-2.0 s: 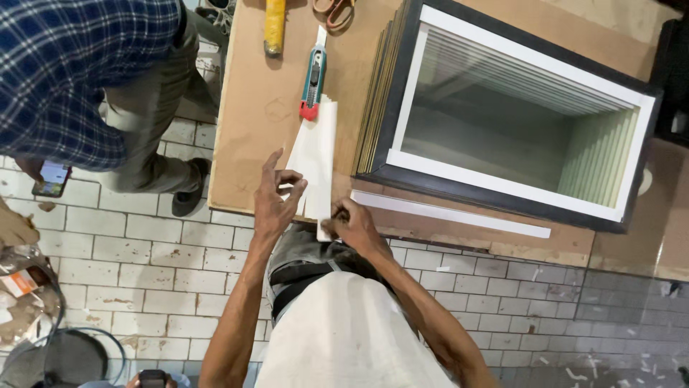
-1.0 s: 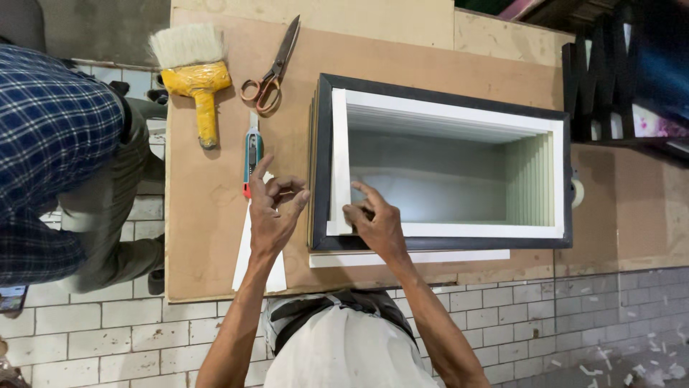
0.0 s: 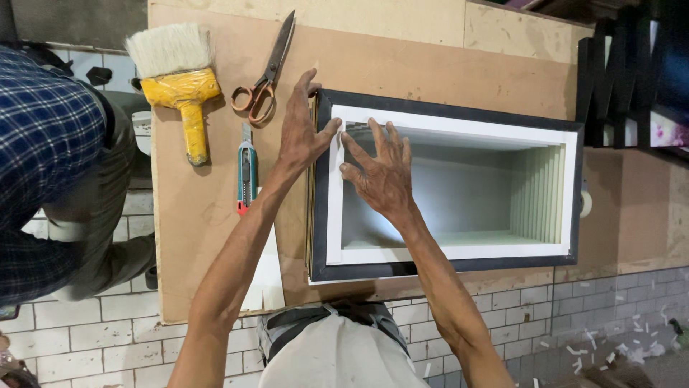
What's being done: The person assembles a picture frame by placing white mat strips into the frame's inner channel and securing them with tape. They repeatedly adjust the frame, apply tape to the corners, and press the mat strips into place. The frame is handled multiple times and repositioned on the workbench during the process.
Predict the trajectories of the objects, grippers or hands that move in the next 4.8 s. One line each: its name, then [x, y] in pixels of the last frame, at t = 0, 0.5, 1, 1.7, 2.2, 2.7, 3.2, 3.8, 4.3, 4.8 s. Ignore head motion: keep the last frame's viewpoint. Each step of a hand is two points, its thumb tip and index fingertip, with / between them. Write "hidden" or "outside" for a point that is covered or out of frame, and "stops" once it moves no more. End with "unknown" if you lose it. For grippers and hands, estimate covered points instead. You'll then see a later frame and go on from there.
short white mat strip: [336, 185] [336, 187] [336, 189] [335, 189] [335, 189] [336, 188] [335, 188] [339, 179] [334, 178] [340, 201]
left hand: [342, 121]/[310, 67] [336, 114]/[321, 83] [346, 100]/[343, 99] [343, 113]/[343, 101] [341, 127]/[343, 109] [339, 135]/[352, 114] [344, 128]/[347, 89] [326, 250]/[329, 210] [292, 251]/[291, 218] [304, 265]/[291, 240]
right hand: [339, 170]/[344, 139] [339, 169]/[341, 140] [342, 167]/[343, 138] [339, 169]/[341, 139] [338, 171]/[340, 141] [338, 171]/[342, 139] [339, 170]/[342, 137] [331, 170]/[347, 128] [570, 247]/[578, 235] [550, 220]/[544, 217]

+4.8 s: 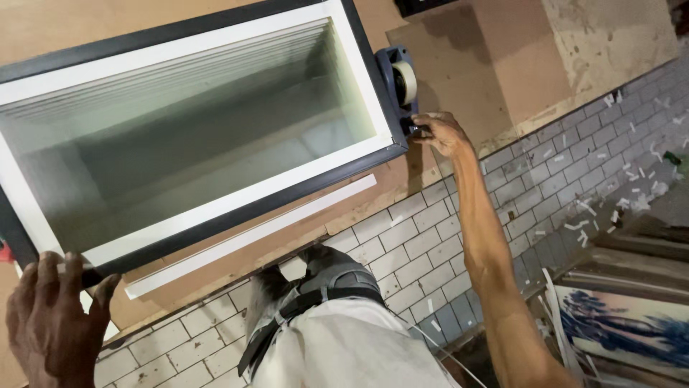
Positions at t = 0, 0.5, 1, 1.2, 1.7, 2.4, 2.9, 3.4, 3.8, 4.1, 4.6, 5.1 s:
short white mat strip: [24, 203] [24, 203] [24, 203] [24, 203] [24, 203] [24, 203] [24, 203] [20, 187] [15, 187] [5, 197] [8, 195] [9, 193]
left hand: [110, 282]/[71, 264] [114, 282]/[71, 273] [106, 284]/[70, 279] [114, 282]/[91, 283] [123, 282]/[80, 271] [191, 277]/[184, 265] [131, 292]/[124, 288] [107, 235]/[67, 246] [110, 236]/[61, 254] [99, 260]/[68, 273] [120, 254]/[135, 249] [117, 253]/[134, 249]
right hand: [412, 114]/[408, 113] [417, 124]/[415, 116] [412, 128]/[412, 125] [412, 134]/[414, 134] [445, 165]/[417, 156] [212, 263]/[169, 274] [153, 225]/[113, 211] [151, 224]/[100, 219] [164, 224]/[100, 230] [161, 230]/[99, 233] [163, 231]/[106, 231] [163, 230]/[108, 236]

